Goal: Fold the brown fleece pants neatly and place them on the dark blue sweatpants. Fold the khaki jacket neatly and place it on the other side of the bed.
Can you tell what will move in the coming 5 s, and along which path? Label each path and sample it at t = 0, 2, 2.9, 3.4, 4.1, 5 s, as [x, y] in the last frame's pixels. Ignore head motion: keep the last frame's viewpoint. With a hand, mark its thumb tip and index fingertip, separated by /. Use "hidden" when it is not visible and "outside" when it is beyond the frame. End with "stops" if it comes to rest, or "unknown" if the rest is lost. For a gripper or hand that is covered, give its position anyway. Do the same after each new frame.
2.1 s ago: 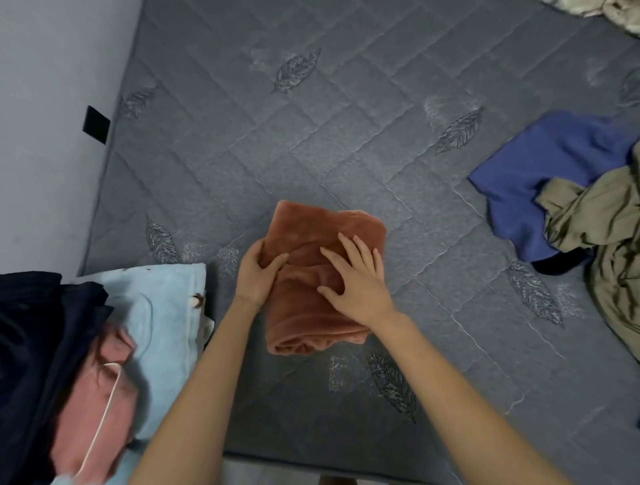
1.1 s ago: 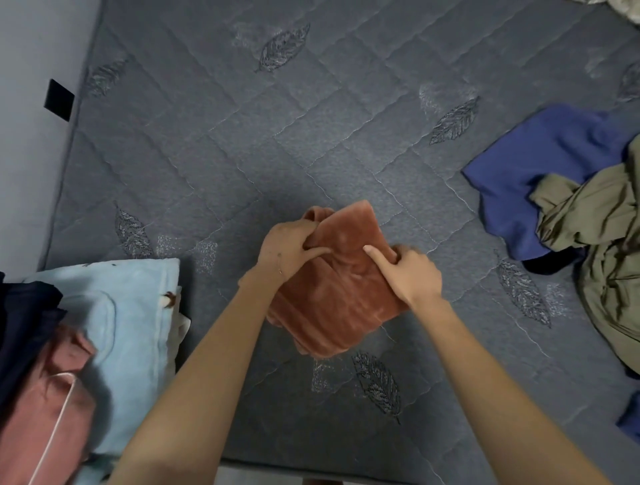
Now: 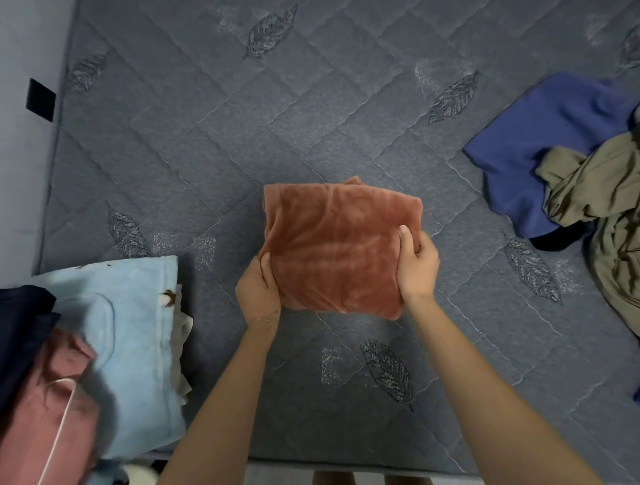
brown fleece pants: [340, 248] outside outside outside outside outside

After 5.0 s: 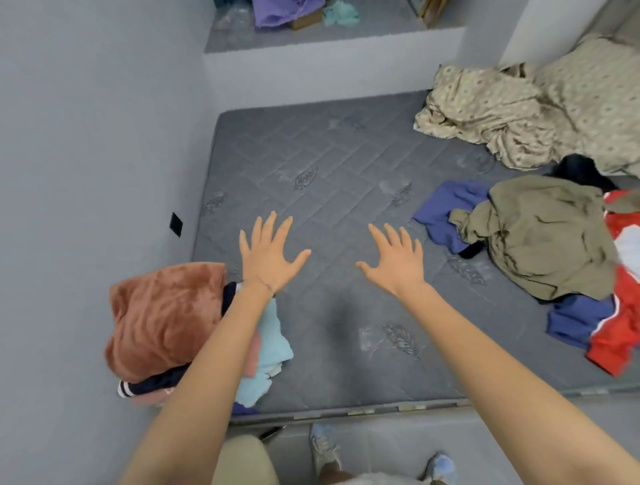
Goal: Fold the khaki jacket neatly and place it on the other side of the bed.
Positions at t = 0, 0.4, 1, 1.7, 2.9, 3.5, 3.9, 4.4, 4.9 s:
khaki jacket: [548, 232] [548, 232] [548, 232] [548, 232] [599, 210] [552, 203] [477, 224] [429, 247] [389, 273]
left hand: [309, 249]/[288, 217] [520, 256]/[497, 220] outside/[628, 184] [622, 202]/[605, 177] [570, 174]/[572, 179] [487, 166]/[491, 171] [421, 178]/[425, 186] [379, 222]/[383, 226] [347, 267]/[337, 277]
right hand: [359, 260]/[373, 221] [560, 284]/[583, 244] outside outside [624, 179]/[623, 191] [578, 136]/[612, 147] [510, 159]/[527, 175] [448, 217]/[462, 223] [397, 254]/[407, 262]

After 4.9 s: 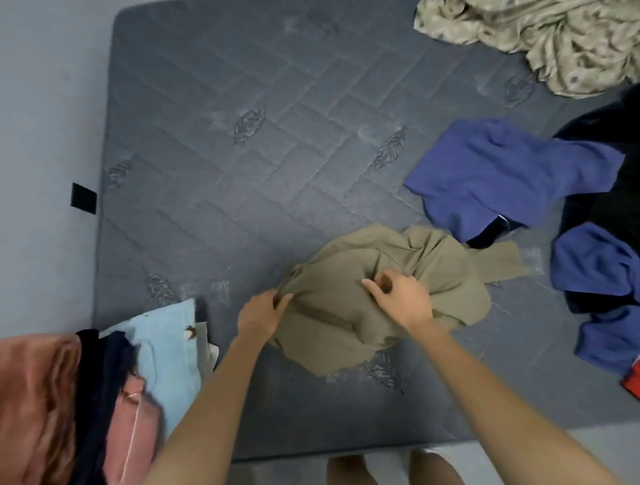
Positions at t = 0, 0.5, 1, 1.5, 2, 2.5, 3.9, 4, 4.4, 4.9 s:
khaki jacket: [355, 295] [363, 296] [363, 305] [377, 195] [365, 260] [360, 269] [335, 267] [341, 266] [354, 267] [345, 268]
left hand: [290, 292]/[276, 307] [321, 264]/[309, 249] [317, 255]/[315, 259] [284, 108]/[284, 121] [307, 248]/[285, 259] [327, 252]/[312, 239] [261, 262]/[240, 256] [280, 257]/[261, 246] [355, 246]/[360, 246] [292, 239]/[293, 247]
right hand: [364, 278]/[380, 287] [381, 275]/[406, 245] [400, 272]/[411, 270] [453, 142]/[476, 159] [413, 243]/[433, 256] [410, 254]/[431, 231] [399, 261]/[406, 260] [390, 252]/[400, 254] [377, 254]/[376, 248] [392, 265]/[415, 245]

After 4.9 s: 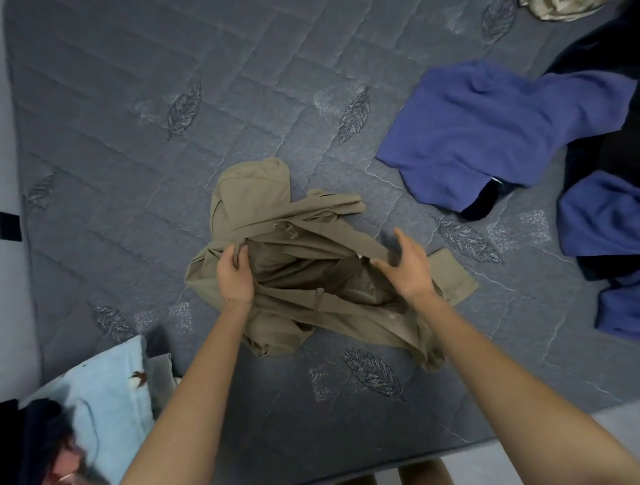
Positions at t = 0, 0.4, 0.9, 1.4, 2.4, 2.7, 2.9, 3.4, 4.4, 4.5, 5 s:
khaki jacket: [315, 270] [307, 271] [307, 271] [299, 273] [269, 273] [207, 261] [237, 265] [278, 275] [266, 312] [270, 343] outside
left hand: [242, 247]/[241, 259] [259, 257]/[266, 265] [246, 266]/[248, 267] [209, 238]/[208, 239] [116, 188]/[125, 181] outside [27, 213]/[33, 213] [170, 278]/[169, 283] [80, 247]/[88, 251] [63, 264]/[67, 266] unknown
right hand: [371, 259]/[395, 229] [317, 250]/[337, 216] [284, 241]/[301, 203] [284, 237]/[292, 233] [238, 221]/[274, 175] [204, 189]/[253, 157] [221, 226]/[242, 187] [247, 217]/[267, 189] [270, 231]/[292, 236] [275, 259]/[314, 275] outside

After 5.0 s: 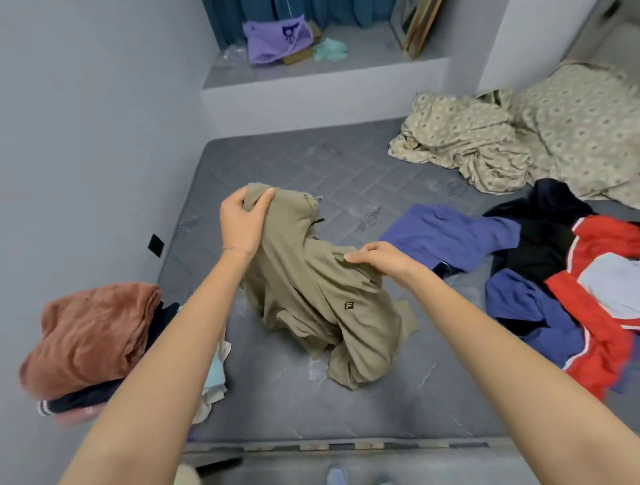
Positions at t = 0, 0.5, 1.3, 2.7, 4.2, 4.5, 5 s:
khaki jacket: [320, 290] [308, 284] [356, 280] [353, 285] [352, 293] [348, 296] [343, 296]
left hand: [270, 190]/[271, 198] [222, 127]/[216, 148] outside [289, 244]/[282, 243] [268, 323]/[274, 323] [277, 321]/[276, 327] [264, 313]/[263, 319]
right hand: [342, 257]/[360, 262] [369, 199]/[370, 209] outside [360, 229]/[369, 218] [294, 306]/[303, 303] [299, 312]/[306, 309] [320, 301]/[319, 298]

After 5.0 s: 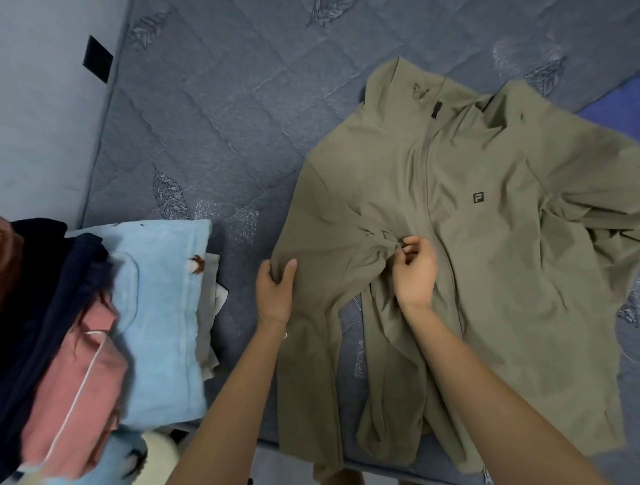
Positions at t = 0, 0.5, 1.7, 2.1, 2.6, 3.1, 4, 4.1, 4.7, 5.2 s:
khaki jacket: [460, 265] [454, 273] [486, 270] [492, 263] [492, 262] [489, 267] [498, 245] [497, 242] [492, 232] [484, 241]
left hand: [292, 260]/[289, 270] [297, 279]/[290, 283] [283, 245]/[281, 249] [304, 183]/[312, 181] [327, 174]/[342, 168] [412, 181]/[403, 186] [391, 186]/[369, 185] [371, 178]/[347, 182] [355, 128]/[357, 133] [314, 195]/[302, 200]
right hand: [400, 252]/[400, 247] [311, 283]/[317, 278] [411, 194]/[418, 186] [338, 215]/[348, 220] [405, 213]/[408, 208] [484, 218]/[485, 218] [520, 159]/[523, 172] [531, 146]/[534, 158] [577, 133]/[568, 150] [496, 188]/[514, 167]

